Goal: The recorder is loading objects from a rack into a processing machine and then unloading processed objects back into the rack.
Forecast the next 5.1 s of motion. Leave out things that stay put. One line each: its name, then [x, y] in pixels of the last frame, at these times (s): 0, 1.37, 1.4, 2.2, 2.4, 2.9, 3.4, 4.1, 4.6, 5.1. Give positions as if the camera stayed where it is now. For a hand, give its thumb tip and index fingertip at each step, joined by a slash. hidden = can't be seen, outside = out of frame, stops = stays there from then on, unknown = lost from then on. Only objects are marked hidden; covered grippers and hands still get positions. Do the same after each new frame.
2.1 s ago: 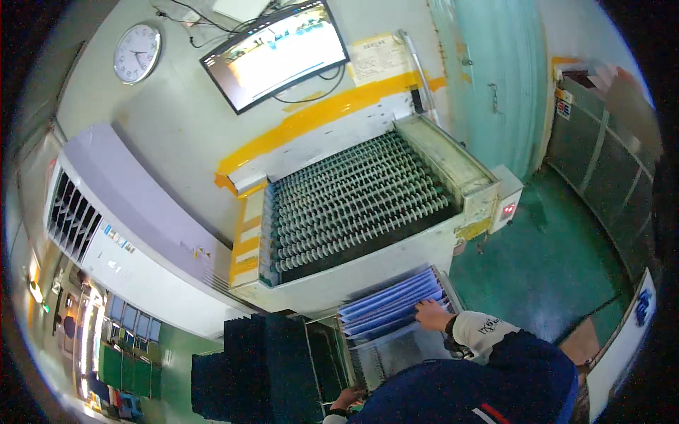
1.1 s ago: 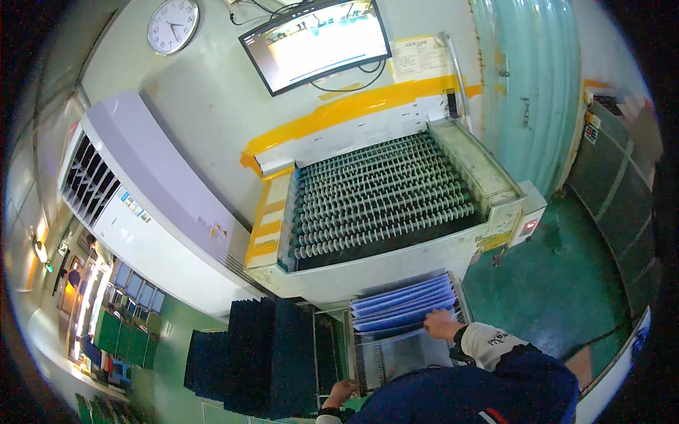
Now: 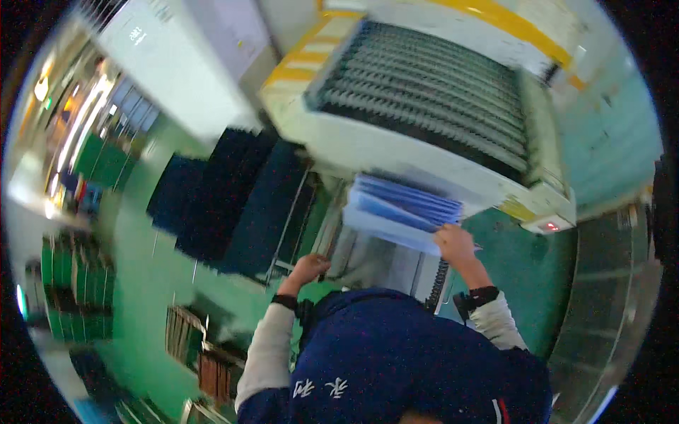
light blue separator sheet: [390, 230] [385, 244] [385, 243] [391, 233] [388, 234] [386, 236] stops
left hand: [330, 267]/[328, 261] [332, 278]/[324, 280] [332, 277]/[323, 279] [337, 267]/[329, 261] [333, 263]/[328, 259] [328, 268]/[328, 266] [327, 262]/[326, 259] [329, 264]/[327, 261] stops
right hand: [440, 239]/[442, 241] [426, 236]/[427, 232] [426, 235]/[426, 231] [425, 232]/[429, 232] [423, 232]/[426, 232] [421, 233]/[422, 231] stops

